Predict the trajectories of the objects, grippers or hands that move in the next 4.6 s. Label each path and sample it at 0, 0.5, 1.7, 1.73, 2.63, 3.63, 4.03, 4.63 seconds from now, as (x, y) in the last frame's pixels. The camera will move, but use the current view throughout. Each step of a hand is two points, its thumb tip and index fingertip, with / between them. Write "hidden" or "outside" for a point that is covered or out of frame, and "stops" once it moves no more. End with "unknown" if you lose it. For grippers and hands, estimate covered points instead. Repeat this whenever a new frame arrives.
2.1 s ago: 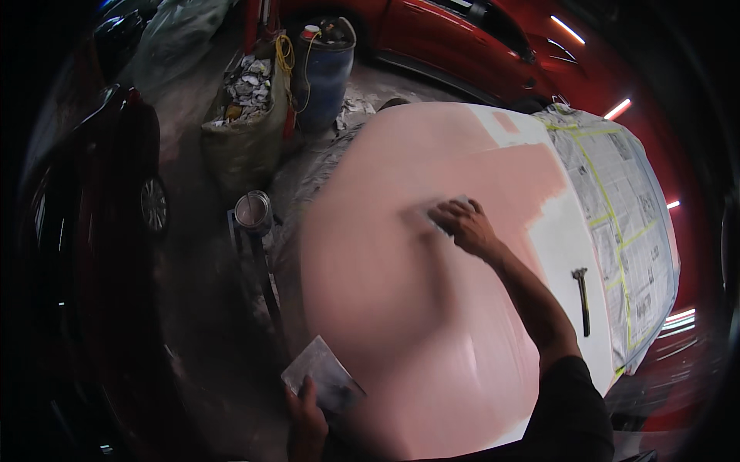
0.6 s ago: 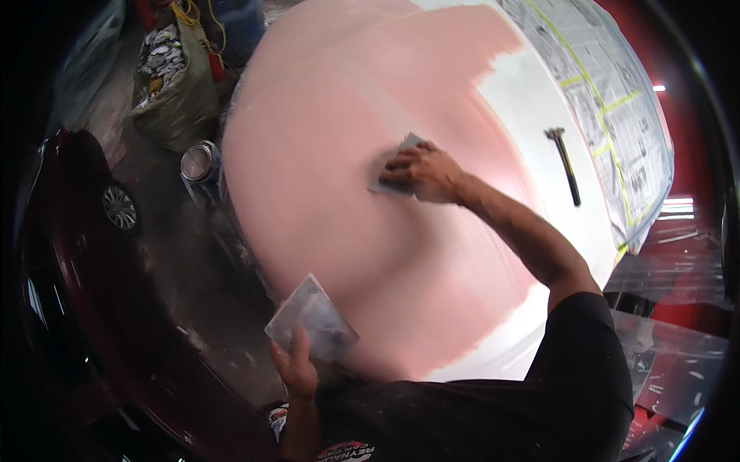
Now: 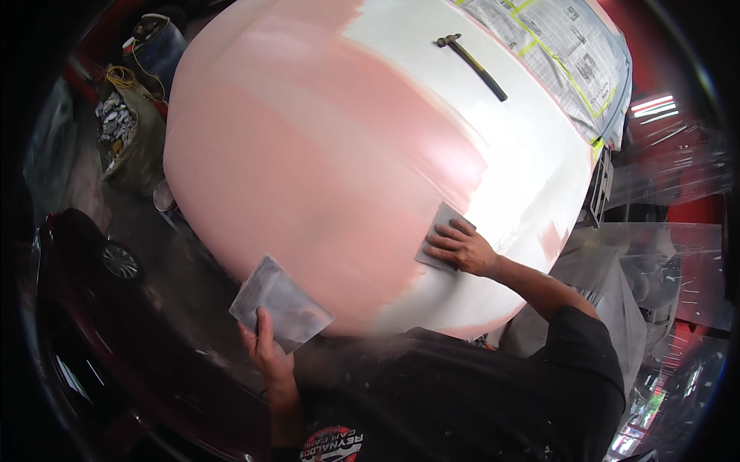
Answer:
small metal putty spreader: (443, 238) (329, 290) (344, 176) (360, 185) (355, 304) (242, 48) (274, 63) (428, 186)
wide metal putty plate: (281, 305) (289, 260) (256, 291) (263, 294) (304, 267) (259, 254) (274, 264) (305, 289)
left hand: (258, 309)/(246, 289) (272, 262)/(276, 248) (237, 297)/(235, 279) (240, 300)/(238, 281) (291, 266)/(293, 250) (244, 258)/(249, 249) (261, 269)/(256, 258) (284, 289)/(284, 264)
right hand: (452, 261)/(427, 249) (364, 301)/(322, 285) (358, 188)/(335, 190) (372, 201)/(352, 203) (379, 330)/(348, 301) (261, 42)/(234, 51) (297, 52)/(270, 62) (447, 202)/(416, 188)

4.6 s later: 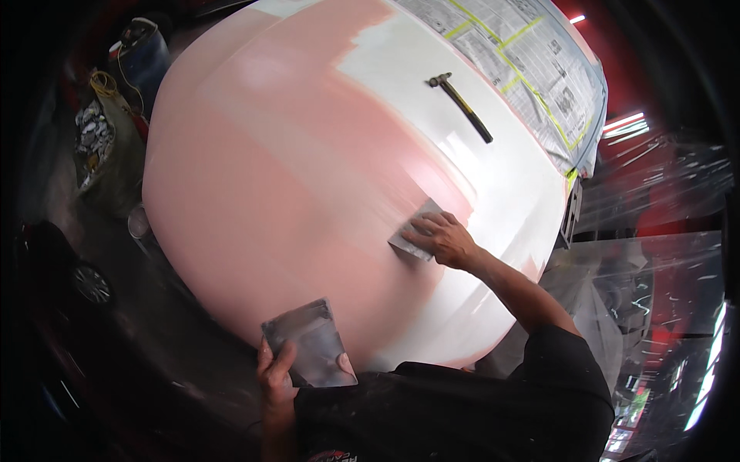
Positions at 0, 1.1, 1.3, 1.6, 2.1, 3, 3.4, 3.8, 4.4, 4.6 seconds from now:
small metal putty spreader: (417, 231) (390, 317) (373, 299) (360, 295) (364, 342) (314, 190) (226, 86) (229, 98) (215, 112) (256, 144)
wide metal putty plate: (310, 344) (316, 334) (312, 338) (305, 346) (236, 366) (196, 327) (214, 312) (217, 308) (218, 306) (223, 317)
left hand: (289, 345)/(286, 319) (297, 330)/(297, 304) (288, 333)/(293, 305) (267, 348)/(285, 307) (216, 379)/(187, 350) (186, 342)/(173, 334) (200, 323)/(192, 321) (202, 319)/(198, 322) (207, 319)/(203, 311) (208, 330)/(204, 321)
right hand: (435, 246)/(406, 234) (406, 331)/(379, 319) (394, 319)/(351, 305) (395, 319)/(352, 302) (368, 354)/(339, 337) (338, 203)/(298, 188) (238, 87)/(215, 89) (244, 92)/(224, 97) (235, 100)/(216, 111) (278, 134)/(255, 144)

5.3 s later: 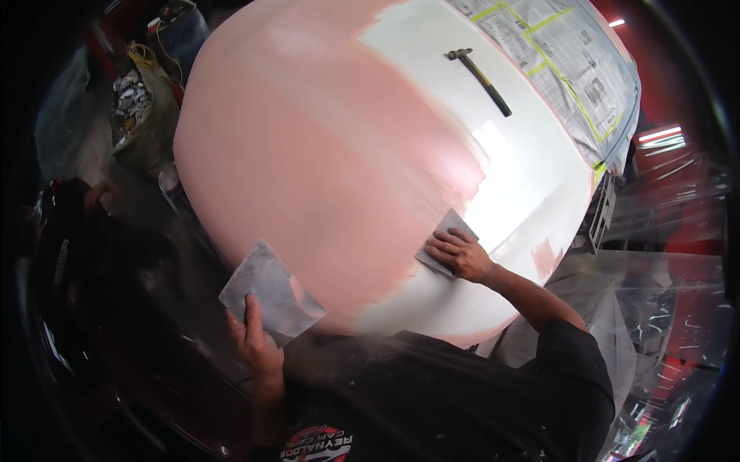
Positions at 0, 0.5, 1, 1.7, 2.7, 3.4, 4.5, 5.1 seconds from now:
small metal putty spreader: (445, 243) (318, 278) (250, 52) (373, 163) (352, 277) (325, 134) (257, 50) (258, 76)
wide metal putty plate: (272, 295) (279, 260) (238, 269) (255, 269) (299, 256) (217, 236) (219, 247) (228, 259)
left hand: (246, 301)/(239, 283) (263, 260)/(274, 249) (221, 267)/(221, 259) (237, 276)/(223, 254) (281, 245)/(289, 232) (202, 250)/(190, 243) (206, 252)/(208, 251) (219, 271)/(213, 268)
right hand: (446, 262)/(429, 248) (345, 298)/(306, 283) (261, 51)/(247, 48) (386, 186)/(358, 179) (364, 303)/(341, 278) (342, 153)/(309, 133) (271, 51)/(256, 57) (275, 67)/(260, 77)

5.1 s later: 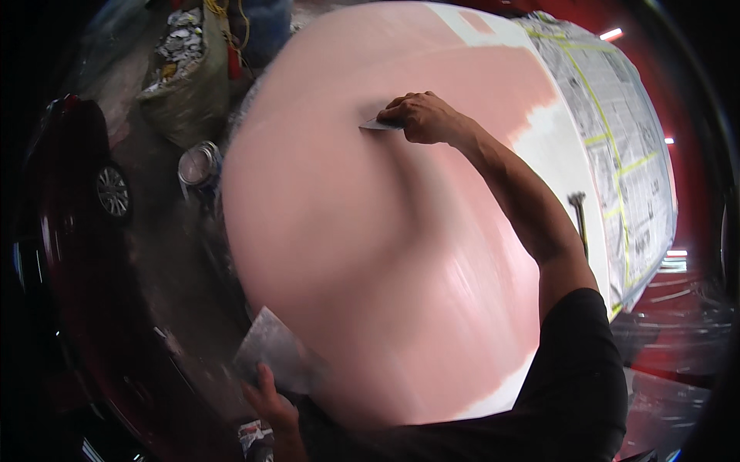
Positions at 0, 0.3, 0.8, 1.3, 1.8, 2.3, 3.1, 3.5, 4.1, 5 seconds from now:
small metal putty spreader: (380, 121) (450, 232) (500, 368) (508, 413) (513, 378) (557, 281) (506, 436) (500, 356) (532, 319) (449, 425)
wide metal putty plate: (275, 355) (293, 382) (346, 420) (387, 423) (433, 461) (359, 436) (395, 436) (381, 447) (364, 426) (388, 432)
left hand: (265, 371)/(251, 356) (268, 399)/(253, 377) (325, 440)/(298, 407) (376, 425)/(381, 399) outside/(431, 435) (347, 439)/(340, 407) (389, 436)/(405, 417) (380, 452)/(391, 417) (360, 429)/(362, 400) (371, 431)/(388, 410)
right hand: (410, 123)/(382, 123) (463, 248)/(441, 236) (493, 383)/(487, 373) (495, 436)/(513, 417) (497, 392)/(520, 374) (557, 296)/(559, 282) (483, 455)/(505, 443) (483, 370)/(492, 350) (525, 331)/(524, 316) (445, 436)/(435, 434)

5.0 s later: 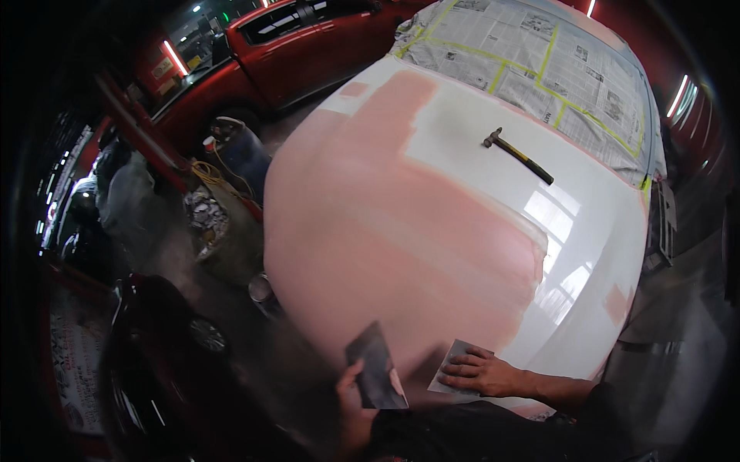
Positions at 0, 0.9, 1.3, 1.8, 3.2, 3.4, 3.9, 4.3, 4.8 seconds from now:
small metal putty spreader: (459, 368) (417, 348) (391, 307) (402, 348) outside outside (595, 380) (610, 343) (598, 339)
wide metal putty plate: (376, 368) (353, 360) (336, 349) (361, 369) (525, 384) (529, 358) (566, 321) (563, 319) (569, 325)
left hand: (357, 365)/(368, 350) (336, 358)/(339, 345) (321, 351)/(326, 340) (345, 366)/(351, 355) (530, 375)/(530, 368) (533, 349)/(535, 345) (569, 313)/(572, 320) (566, 311)/(567, 320) (574, 316)/(572, 321)
right hand: (469, 383)/(442, 377) (430, 358)/(407, 338) (406, 319)/(381, 300) (422, 371)/(389, 356) outside outside/(535, 456) (590, 388)/(599, 373) (606, 354)/(611, 338) (591, 352)/(603, 334)

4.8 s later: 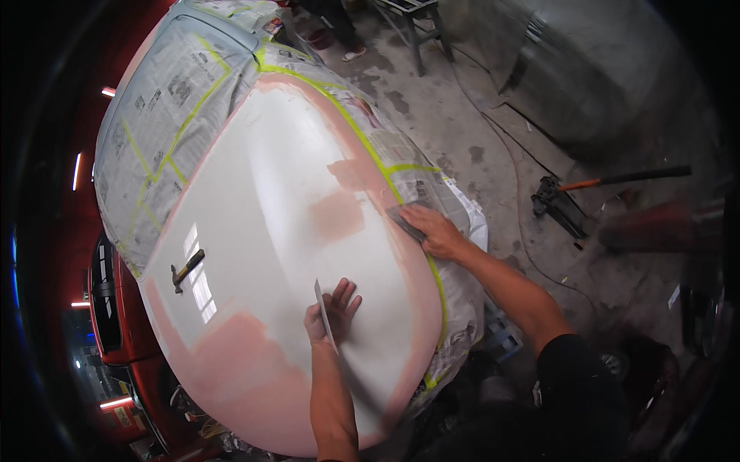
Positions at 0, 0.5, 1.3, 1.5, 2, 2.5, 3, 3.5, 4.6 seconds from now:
small metal putty spreader: (406, 223) (393, 185) (447, 306) (449, 239) (414, 202) (375, 187) (428, 280) (455, 260) (445, 323)
left hand: (319, 305)/(327, 304) (319, 301)/(327, 305) (318, 302)/(328, 300) (319, 304)/(330, 297) (326, 302)/(343, 280) (323, 302)/(340, 280) (320, 300)/(335, 278) (321, 303)/(335, 288) (318, 300)/(328, 292)
right hand: (422, 237)/(401, 214) (412, 197)/(381, 178) (466, 322)/(440, 302) (449, 256)/(432, 221) (434, 211)/(405, 193) (401, 192)/(365, 179) (444, 301)/(417, 278) (460, 273)/(440, 246) (460, 342)/(434, 327)

